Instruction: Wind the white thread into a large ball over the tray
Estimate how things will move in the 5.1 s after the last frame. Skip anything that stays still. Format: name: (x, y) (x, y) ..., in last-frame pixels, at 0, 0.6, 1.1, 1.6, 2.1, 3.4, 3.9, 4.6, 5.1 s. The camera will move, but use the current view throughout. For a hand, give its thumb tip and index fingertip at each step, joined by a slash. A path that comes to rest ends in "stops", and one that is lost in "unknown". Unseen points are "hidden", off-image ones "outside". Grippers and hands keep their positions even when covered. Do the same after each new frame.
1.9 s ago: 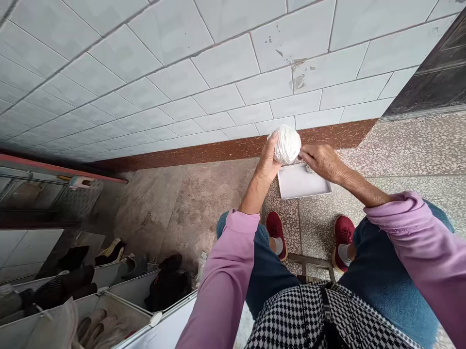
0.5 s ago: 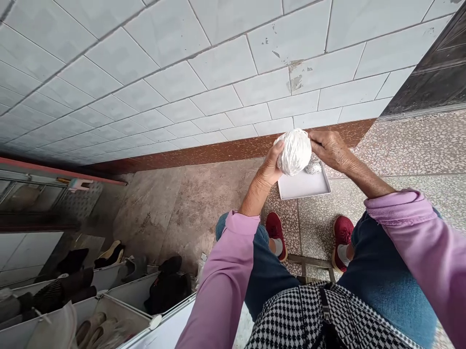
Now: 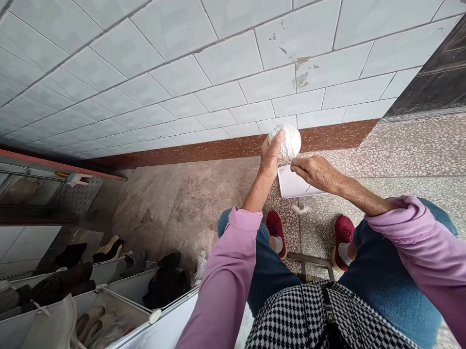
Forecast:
large ball of white thread: (287, 142) (310, 156) (318, 154) (311, 161) (318, 167) (296, 148) (312, 165) (282, 141) (258, 130)
left hand: (281, 127)/(285, 131) (304, 137)/(313, 143) (302, 131)/(320, 137) (310, 144)/(316, 151) (324, 159)/(328, 155) (304, 149)/(292, 133) (310, 165)/(317, 152) (280, 130)/(280, 130) (243, 118)/(254, 116)
right hand: (292, 167)/(299, 176) (317, 135)/(324, 145) (322, 123)/(324, 137) (319, 130)/(319, 139) (319, 137)/(323, 146) (313, 143)/(314, 153) (314, 137)/(321, 148) (293, 166)/(295, 173) (313, 176)/(315, 183)

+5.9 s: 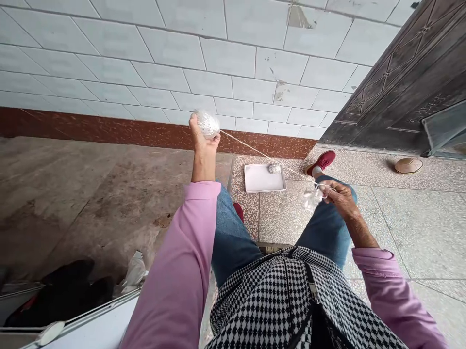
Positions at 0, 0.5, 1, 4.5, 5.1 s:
large ball of white thread: (206, 124) (206, 129) (205, 128) (238, 128) (266, 124)
left hand: (195, 111)/(204, 115) (195, 117)/(205, 122) (193, 117)/(204, 122) (236, 116)/(236, 120) (263, 110)/(264, 118)
right hand: (318, 188)/(319, 190) (311, 190)/(307, 189) (297, 203)/(302, 212) unknown

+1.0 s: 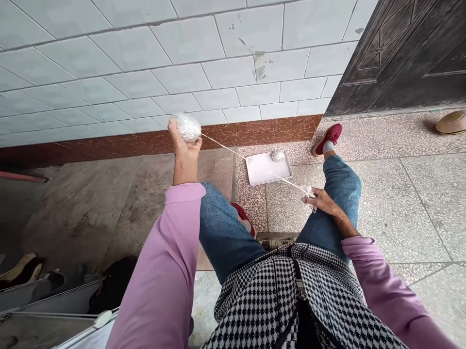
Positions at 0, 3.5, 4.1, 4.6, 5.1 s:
large ball of white thread: (186, 128) (217, 122) (247, 110) (243, 114) hidden
left hand: (170, 119)/(184, 121) (209, 108)/(215, 113) (237, 95)/(246, 103) (244, 101)/(238, 110) unknown

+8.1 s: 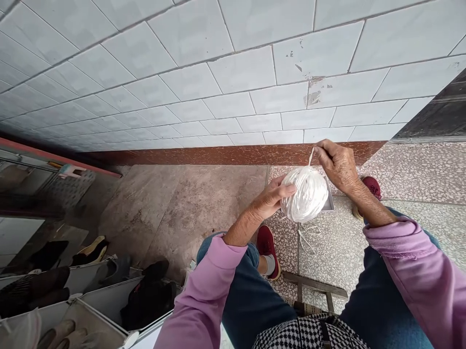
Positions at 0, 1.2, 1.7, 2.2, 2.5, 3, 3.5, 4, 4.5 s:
large ball of white thread: (304, 194) (302, 186) (301, 183) (272, 163) (271, 165) (295, 181) (312, 201) (295, 174) (277, 165)
left hand: (293, 183)/(308, 173) (307, 185)/(304, 172) (294, 181)/(299, 164) (266, 152)/(272, 149) (266, 154)/(271, 152) (300, 174)/(294, 168) (310, 195)/(323, 186) (284, 163)/(298, 159) (277, 156)/(275, 154)
right hand: (313, 149)/(312, 156) (312, 166)/(322, 177) (300, 164)/(310, 177) (287, 192)/(292, 202) (288, 204)/(294, 214) (305, 185)/(313, 196) (320, 163)/(330, 174) (297, 182)/(303, 192) (289, 200)/(295, 209)

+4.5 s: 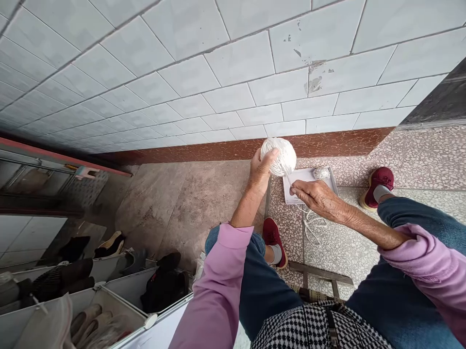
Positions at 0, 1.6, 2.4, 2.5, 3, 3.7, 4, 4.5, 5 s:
large ball of white thread: (279, 156) (206, 153) (288, 157) (293, 163) (321, 193) (290, 163) (287, 160) (294, 151) (277, 152)
left hand: (278, 147)/(276, 145) (184, 145)/(194, 139) (293, 148)/(277, 144) unknown
right hand: (291, 191)/(298, 199) (354, 201)/(375, 210) (295, 188)/(297, 197) (301, 183)/(304, 191) (330, 145)/(348, 160) (297, 176)/(301, 176) (283, 181)/(296, 175) (299, 174)/(317, 191) (289, 182)/(293, 193)

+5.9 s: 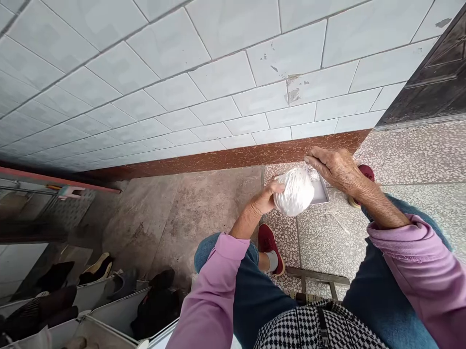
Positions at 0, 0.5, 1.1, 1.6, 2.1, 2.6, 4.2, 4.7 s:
large ball of white thread: (292, 191) (306, 216) (296, 190) (278, 161) (265, 162) (291, 176) (296, 190) (296, 186)
right hand: (303, 160)/(312, 165) (309, 152)/(311, 159) (289, 168)/(296, 171) (285, 170)/(285, 177) (276, 192)/(275, 198) (300, 170)/(304, 176) (303, 184)/(297, 180) (305, 179)/(303, 176)

